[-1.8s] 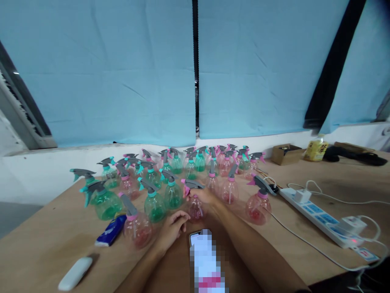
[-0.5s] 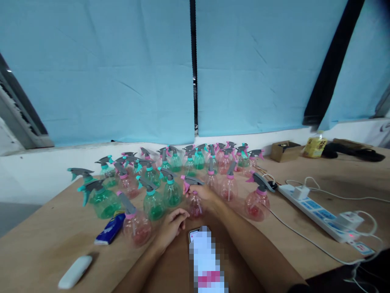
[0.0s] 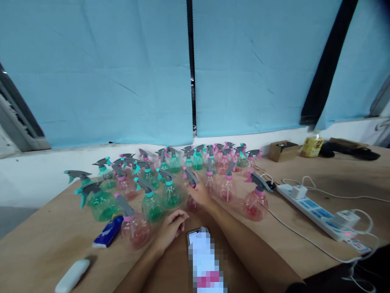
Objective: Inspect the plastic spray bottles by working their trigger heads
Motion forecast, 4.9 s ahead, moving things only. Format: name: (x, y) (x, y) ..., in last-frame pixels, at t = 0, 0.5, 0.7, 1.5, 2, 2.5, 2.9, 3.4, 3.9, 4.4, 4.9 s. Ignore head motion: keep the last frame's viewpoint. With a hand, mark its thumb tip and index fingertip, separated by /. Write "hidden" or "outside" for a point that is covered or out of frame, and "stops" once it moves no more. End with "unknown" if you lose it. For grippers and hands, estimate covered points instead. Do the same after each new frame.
pink spray bottle with grey trigger head: (193, 193) (189, 184) stops
pink spray bottle with grey trigger head: (210, 180) (210, 180) (210, 180) (210, 180) (207, 187) (204, 202) (202, 204) stops
right hand: (188, 185)/(187, 173) (186, 186)/(190, 173) (187, 185)/(191, 172) (204, 186)/(204, 175) (202, 184)/(209, 176) (199, 191)/(193, 186) (198, 195)/(194, 196) (196, 196)/(190, 196) (195, 195)/(189, 195) (195, 195)/(188, 195) (191, 194)/(189, 193)

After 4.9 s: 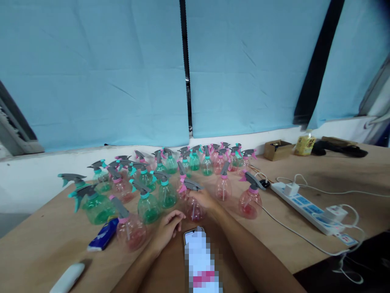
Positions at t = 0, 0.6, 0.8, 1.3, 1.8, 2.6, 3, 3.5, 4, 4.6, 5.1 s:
pink spray bottle with grey trigger head: (194, 204) (202, 187) (203, 185) (202, 182) (199, 180) stops
pink spray bottle with grey trigger head: (223, 186) (223, 186) (223, 186) (223, 186) (223, 186) (223, 186) (224, 184) (211, 195) (200, 204) stops
right hand: (187, 194)/(184, 194) (198, 185)/(205, 172) (198, 182)/(206, 171) (198, 186)/(205, 173) (200, 186)/(204, 172) (210, 186)/(212, 170) (218, 180)/(230, 166) (205, 186)/(205, 178) (193, 195)/(189, 193) stops

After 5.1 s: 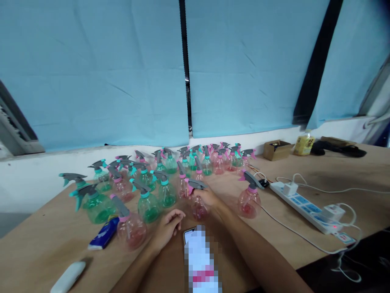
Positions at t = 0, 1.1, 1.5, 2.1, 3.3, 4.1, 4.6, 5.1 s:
pink spray bottle with grey trigger head: (199, 203) (199, 202) (199, 201) (199, 201) (218, 184) (217, 179) (220, 178) (220, 178)
pink spray bottle with grey trigger head: (249, 199) (249, 199) (249, 199) (249, 199) (249, 199) (249, 199) (249, 197) (205, 197)
right hand: (193, 195)/(190, 194) (192, 190)/(190, 190) (193, 189)/(192, 191) (192, 190)/(191, 192) (215, 181)/(219, 171) (214, 174)/(227, 163) (243, 175)/(247, 169) (200, 181)/(197, 177)

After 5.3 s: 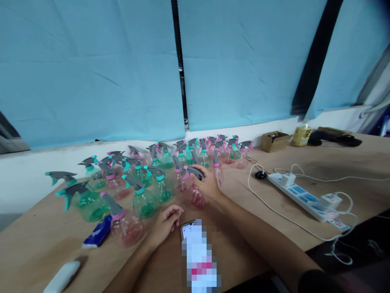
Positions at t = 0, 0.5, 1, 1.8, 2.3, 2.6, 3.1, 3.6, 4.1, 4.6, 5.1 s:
pink spray bottle with grey trigger head: (198, 190) (195, 196) (195, 196) (195, 196) (196, 197) (196, 197) (215, 192) (233, 181) stops
left hand: (181, 210)/(182, 214) (181, 210)/(183, 214) (181, 211)/(183, 215) (182, 211)/(183, 216) (182, 211)/(183, 216) (181, 211)/(182, 216) (181, 211)/(182, 215) (181, 211)/(183, 216) (182, 212)/(183, 216) (169, 228)/(177, 217) (106, 214)/(120, 207)
right hand: (192, 177)/(190, 168) (190, 187)/(185, 186) (190, 187)/(183, 186) (190, 187)/(184, 187) (191, 188)/(185, 188) (190, 187)/(184, 187) (209, 179)/(207, 176) (230, 178)/(232, 166) (227, 180)/(233, 170) (199, 203)/(194, 197) (199, 204)/(193, 199)

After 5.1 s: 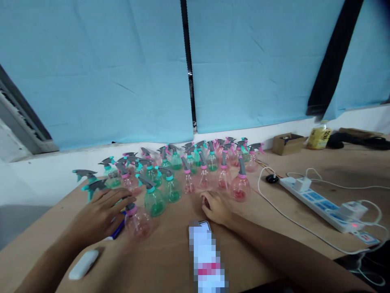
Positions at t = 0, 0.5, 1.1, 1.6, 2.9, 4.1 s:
pink spray bottle with grey trigger head: (136, 219) (157, 211) (198, 198) stops
left hand: (123, 209)/(135, 203) (149, 204)/(157, 203) (190, 184)/(201, 177) (186, 199)/(181, 207) (189, 209)/(186, 215) (186, 203)/(187, 214)
right hand: (207, 205)/(201, 199) (203, 200)/(197, 195) (191, 190)/(189, 186) (193, 188)/(190, 186) (193, 189)/(192, 186) (192, 184)/(190, 180)

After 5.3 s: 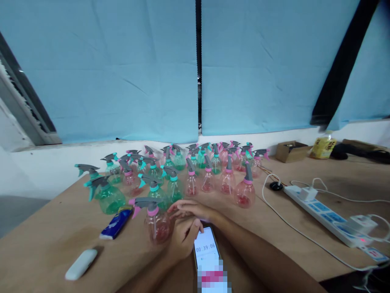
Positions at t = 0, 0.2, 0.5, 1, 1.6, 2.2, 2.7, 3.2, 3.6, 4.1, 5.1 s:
green spray bottle with grey trigger head: (156, 195) (156, 195) (156, 195) (161, 198) (196, 195) (206, 195) (203, 201) (202, 201) (202, 201) (200, 200) (187, 200)
left hand: (197, 221)/(201, 236) (186, 209)/(191, 226) (176, 205)/(179, 217) (190, 208)/(186, 216) (196, 212)/(191, 226) (188, 205)/(185, 217) (182, 202)/(180, 212) (174, 198)/(171, 207) (179, 198)/(177, 207) (190, 204)/(188, 215) (195, 218)/(201, 221)
right hand: (177, 208)/(171, 212) (179, 197)/(172, 207) (164, 181)/(164, 174) (161, 182)/(161, 185) (194, 178)/(194, 178) (200, 181)/(199, 173) (198, 188)/(192, 187) (197, 189)/(191, 188) (197, 189)/(191, 188) (196, 189)/(189, 188) (189, 191)/(184, 196)

